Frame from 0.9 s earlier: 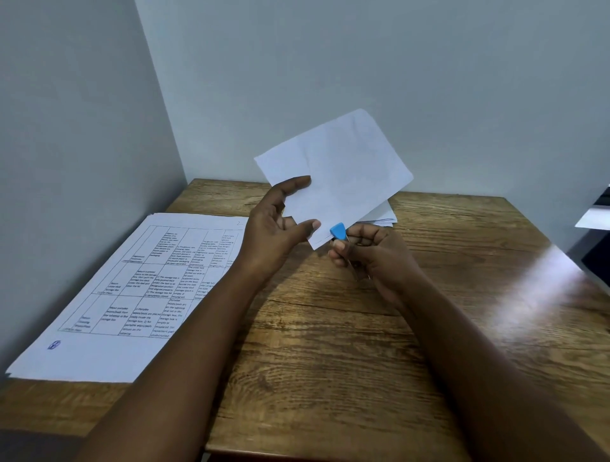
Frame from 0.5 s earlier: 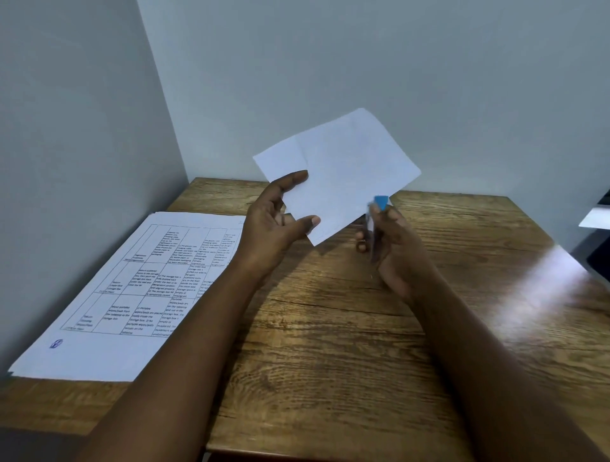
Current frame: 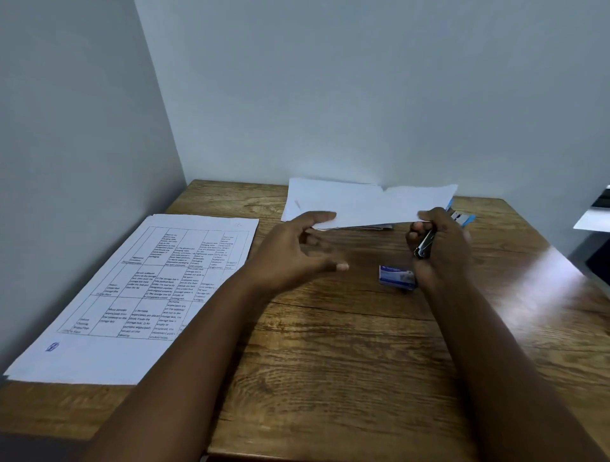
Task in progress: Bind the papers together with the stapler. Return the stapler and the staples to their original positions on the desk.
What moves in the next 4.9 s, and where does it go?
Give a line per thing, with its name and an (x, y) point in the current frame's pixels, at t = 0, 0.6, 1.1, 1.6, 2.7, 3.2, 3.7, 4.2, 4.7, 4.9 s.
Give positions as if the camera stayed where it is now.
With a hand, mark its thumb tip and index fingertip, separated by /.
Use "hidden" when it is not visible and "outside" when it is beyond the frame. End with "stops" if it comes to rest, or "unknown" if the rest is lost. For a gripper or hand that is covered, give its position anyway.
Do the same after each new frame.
stapled white paper sheets: (383, 207) (359, 207) (297, 169) (290, 189) (340, 209) (338, 192) (339, 200) stops
blue and white stapler: (438, 233) (428, 226) (350, 237) (346, 262) (360, 271) stops
small blue staple box: (397, 277) (397, 277) (397, 277) (397, 277) (397, 277) (397, 277) (397, 277) (404, 280) (441, 224) (455, 214)
left hand: (349, 261)/(340, 220) (308, 199)/(314, 227) (286, 205)/(271, 170) (295, 208)/(281, 170) (292, 237)/(291, 195) (303, 219)/(304, 202) (326, 215)/(325, 202) (403, 282)/(399, 266) (426, 234)/(429, 214) (445, 220)/(446, 209)
right hand: (417, 216)/(435, 217) (404, 206)/(416, 205) (347, 240)/(348, 208) (333, 261)/(350, 256) (389, 233)/(386, 205) (384, 215)/(382, 193) (381, 217)/(386, 206) (414, 291)/(407, 271) (436, 239)/(452, 238) (450, 225)/(464, 229)

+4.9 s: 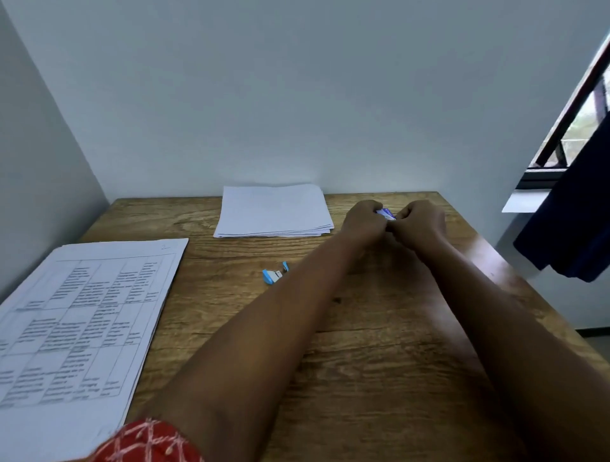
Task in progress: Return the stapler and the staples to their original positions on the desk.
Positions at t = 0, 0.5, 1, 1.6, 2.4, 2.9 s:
blue and white stapler: (277, 275) (277, 275) (277, 275) (307, 281) (413, 210) (407, 211)
left hand: (378, 221)/(380, 209) (377, 220)/(383, 210) (313, 232)/(314, 233) (305, 259)/(303, 259) (411, 230)/(411, 213) (411, 233)/(408, 207)
right hand: (384, 224)/(398, 227) (381, 219)/(400, 221) (308, 257)/(315, 258) (310, 278)/(323, 275) (413, 213)/(425, 214) (417, 215)/(419, 214)

